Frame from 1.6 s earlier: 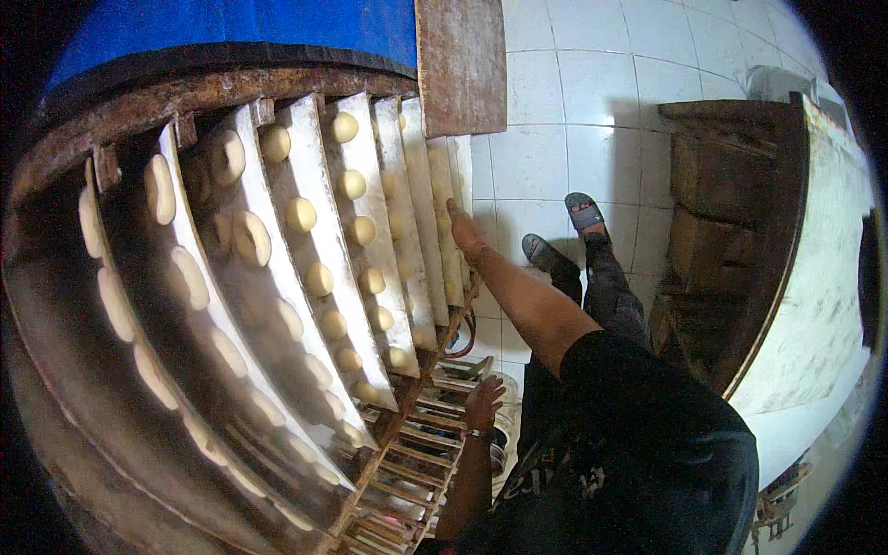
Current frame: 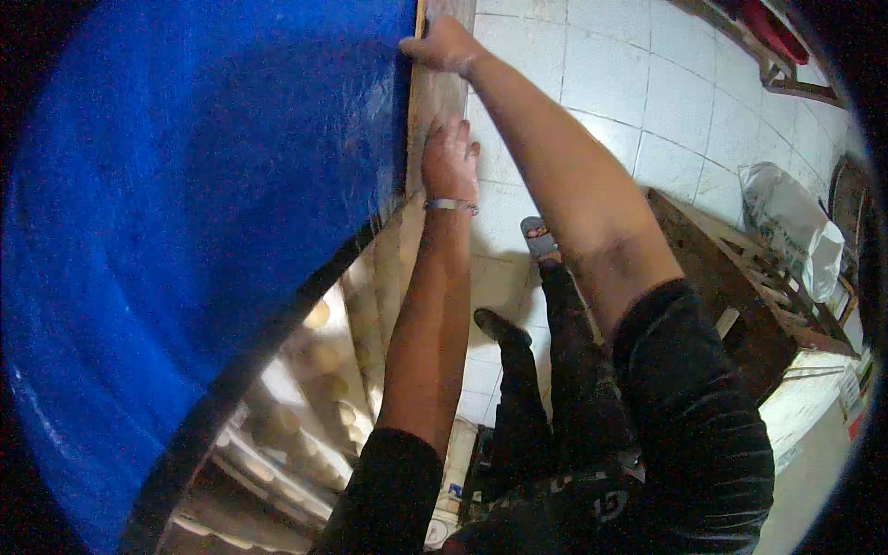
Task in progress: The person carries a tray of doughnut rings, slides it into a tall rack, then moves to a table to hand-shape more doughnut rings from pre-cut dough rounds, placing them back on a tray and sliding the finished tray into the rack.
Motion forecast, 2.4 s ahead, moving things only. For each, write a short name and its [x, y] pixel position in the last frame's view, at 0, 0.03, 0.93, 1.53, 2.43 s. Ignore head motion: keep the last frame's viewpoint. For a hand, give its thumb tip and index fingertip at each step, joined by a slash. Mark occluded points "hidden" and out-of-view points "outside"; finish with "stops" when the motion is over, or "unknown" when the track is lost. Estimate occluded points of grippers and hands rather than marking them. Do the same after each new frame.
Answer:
brown wooden board panel: [440, 90] [462, 82] [495, 73] [456, 128] [413, 202]
left hand: [458, 130]/[463, 116] [483, 120]/[485, 108] [493, 346]/[489, 337] [489, 357]/[486, 349] [367, 426]/[367, 416]
right hand: [413, 44]/[421, 29] [432, 28]/[438, 14] [441, 91]/[452, 62] [475, 150]/[488, 131] [347, 328]/[340, 311]

